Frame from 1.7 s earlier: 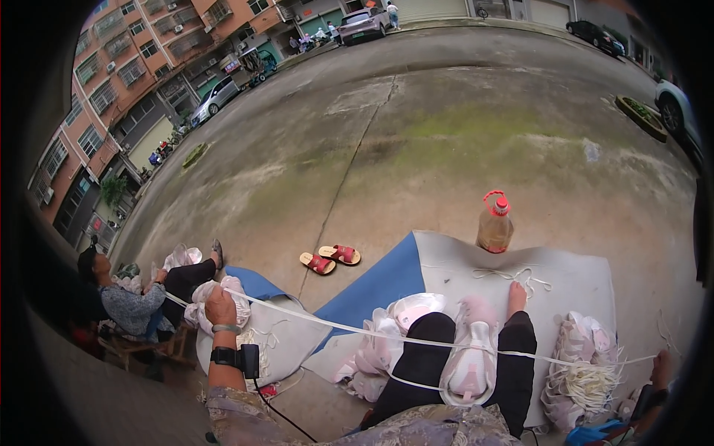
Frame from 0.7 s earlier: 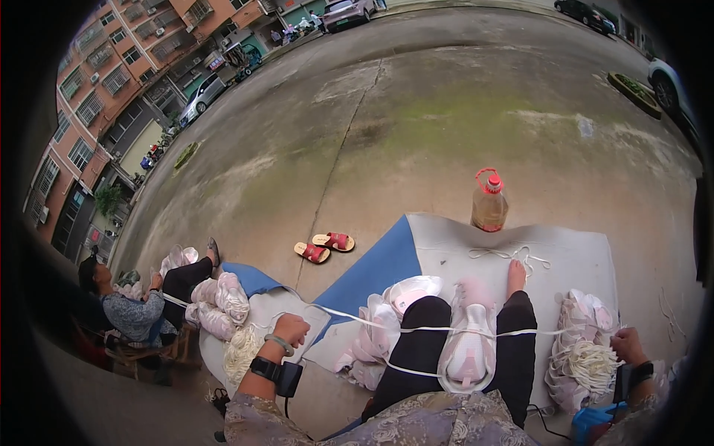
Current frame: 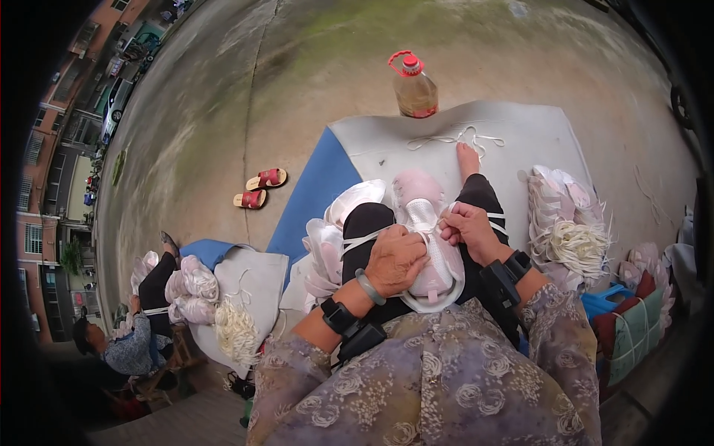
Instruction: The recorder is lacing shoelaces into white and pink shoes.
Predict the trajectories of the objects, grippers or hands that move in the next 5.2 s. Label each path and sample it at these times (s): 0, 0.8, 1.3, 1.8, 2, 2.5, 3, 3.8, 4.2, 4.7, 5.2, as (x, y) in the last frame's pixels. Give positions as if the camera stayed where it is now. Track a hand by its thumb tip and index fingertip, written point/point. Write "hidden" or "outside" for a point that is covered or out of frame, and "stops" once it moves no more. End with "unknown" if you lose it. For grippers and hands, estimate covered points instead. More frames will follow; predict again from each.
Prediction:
white flat shoelace: (425, 229) (426, 228) (418, 229) (418, 232) (419, 232) (417, 231) (421, 229) (421, 229) (420, 230) (410, 231) (410, 230)
left hand: (422, 262)/(422, 254) (422, 259)/(425, 249) (372, 233)/(376, 241) (405, 233)/(405, 243) (402, 236)/(399, 240) (403, 227)/(399, 234) (414, 230)/(407, 228) (419, 252)/(407, 232) (406, 247)/(403, 239) stops
right hand: (444, 214)/(445, 222) (440, 224)/(441, 230) (438, 232)/(445, 233) (434, 251)/(423, 241) (431, 251)/(421, 237) (430, 251)/(420, 237) (431, 249)/(422, 236) (430, 250)/(423, 236) (428, 250)/(421, 240) (412, 250)/(419, 239) (413, 247)/(418, 240)

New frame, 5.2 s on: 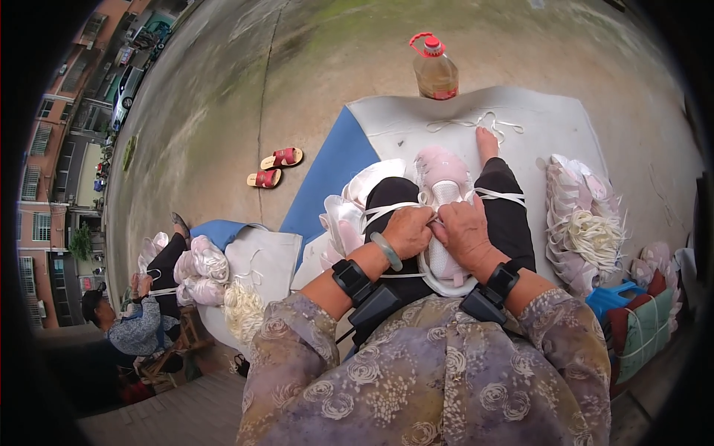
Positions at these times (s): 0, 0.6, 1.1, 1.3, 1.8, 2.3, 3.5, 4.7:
white flat shoelace: (433, 207) (447, 215) (448, 213) (448, 212) (447, 212) (447, 211) (452, 211) (476, 206)
left hand: (426, 228)/(428, 221) (427, 227)/(430, 210) (423, 213)/(420, 194) (425, 200)/(423, 184) (417, 203)/(424, 188) (428, 213)/(434, 197) (451, 221)/(436, 172) (467, 218)/(466, 213)
right hand: (435, 225)/(441, 218) (547, 280)/(553, 281) (540, 244)/(546, 236) (486, 237)/(487, 224) (478, 250)/(478, 248) (526, 295)/(528, 298) (464, 243)/(470, 196) (476, 226)/(472, 202)

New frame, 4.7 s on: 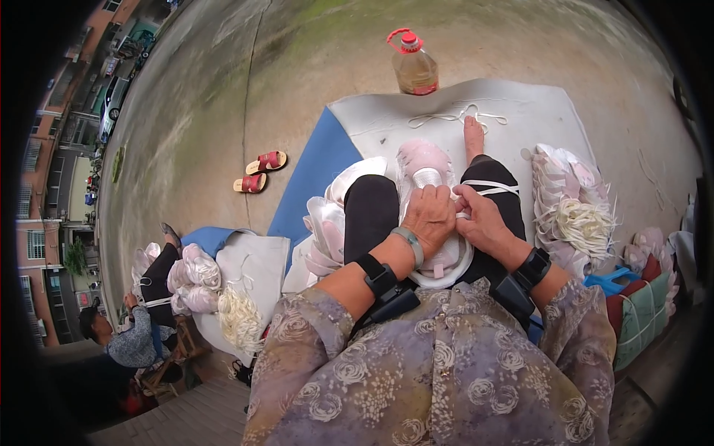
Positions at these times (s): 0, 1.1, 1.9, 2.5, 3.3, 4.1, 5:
white flat shoelace: (456, 201) (433, 206) stops
left hand: (447, 214)/(446, 208) (188, 270)/(193, 265) (177, 316)/(183, 318) (156, 287)/(161, 284) (200, 295)/(198, 290) (384, 247)/(387, 261) (402, 207)/(404, 208)
right hand: (458, 221)/(452, 197) (460, 192)/(462, 193) (455, 206)/(451, 200) (518, 244)/(517, 243) (657, 259)/(659, 244) (497, 249)/(491, 257) (459, 205)/(459, 210)

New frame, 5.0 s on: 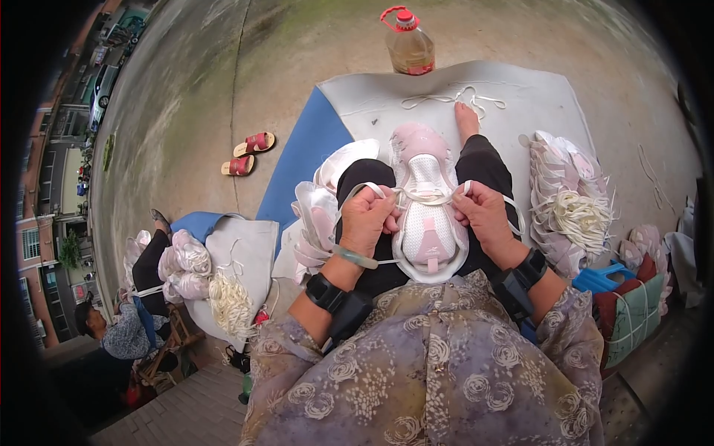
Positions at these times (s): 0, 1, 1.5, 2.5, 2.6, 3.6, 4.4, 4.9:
white flat shoelace: (427, 197) (426, 196) (429, 196) (383, 195) (386, 193) (400, 190) (432, 227) (446, 196)
white and pink sneaker: (427, 204) (426, 203) (427, 203) (424, 206) (422, 206) (425, 202) (435, 202) (426, 221)
left hand: (392, 196)/(394, 197) (393, 191)/(391, 190) (404, 194)/(395, 191) (412, 227)/(401, 207) (412, 226)/(402, 206) (403, 213)/(410, 193) (410, 218)/(409, 189) (452, 172)/(471, 135)
right hand: (454, 195)/(454, 200) (443, 216)/(455, 199) (456, 212)/(457, 205) (389, 175)/(391, 179) (399, 171)/(403, 177) (414, 210)/(418, 207) unknown

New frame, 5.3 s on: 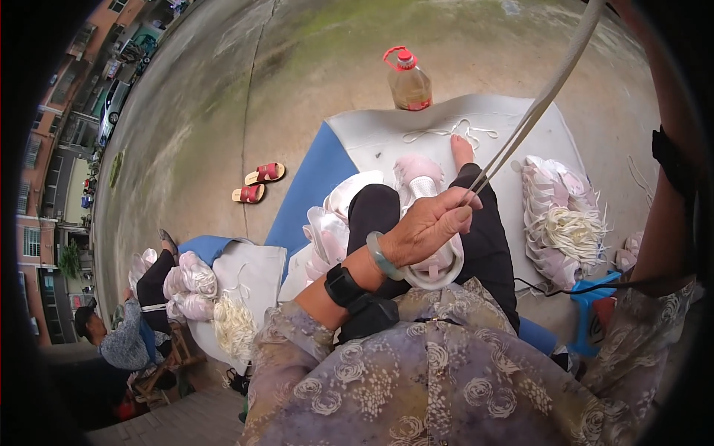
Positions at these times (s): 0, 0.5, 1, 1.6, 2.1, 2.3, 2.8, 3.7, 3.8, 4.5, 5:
white flat shoelace: (473, 192) (454, 254) (434, 240) (427, 234) (419, 228) (421, 228) (419, 237) (419, 225) (418, 225) (423, 221) (424, 220)
left hand: (461, 214)/(474, 208) (455, 279)/(443, 295) (453, 276)/(444, 291) (454, 278)/(447, 284) (465, 270)/(453, 288) (471, 281)/(455, 292) (473, 288)/(454, 299) (466, 296)/(449, 294) (465, 293)/(448, 291) (469, 279)/(457, 285) (470, 303)/(451, 295)

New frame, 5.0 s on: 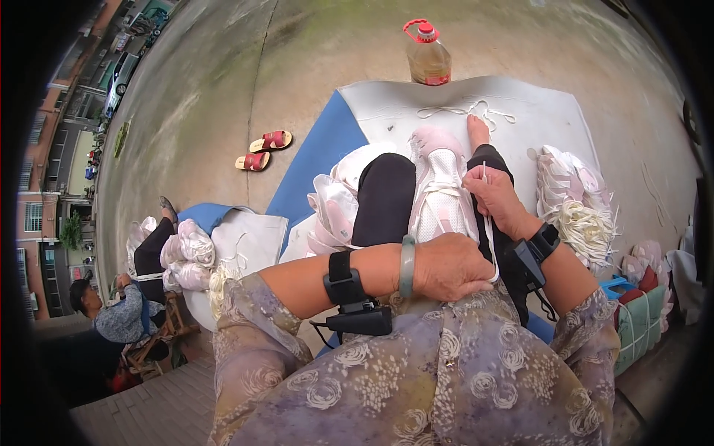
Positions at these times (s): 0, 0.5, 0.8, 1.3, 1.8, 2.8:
white flat shoelace: (444, 192) (442, 189) (435, 189) (431, 186) (430, 190) (435, 201)
left hand: (488, 289)/(467, 277) (467, 278)/(448, 269) (478, 298)/(465, 286) (470, 293)/(457, 282) (469, 299)/(458, 288) (467, 312)/(461, 301)
right hand: (465, 179)/(466, 185) (458, 207)/(460, 209) (444, 182)/(448, 183) (439, 184)/(442, 176) (443, 186)/(445, 188) (434, 214)/(431, 201)

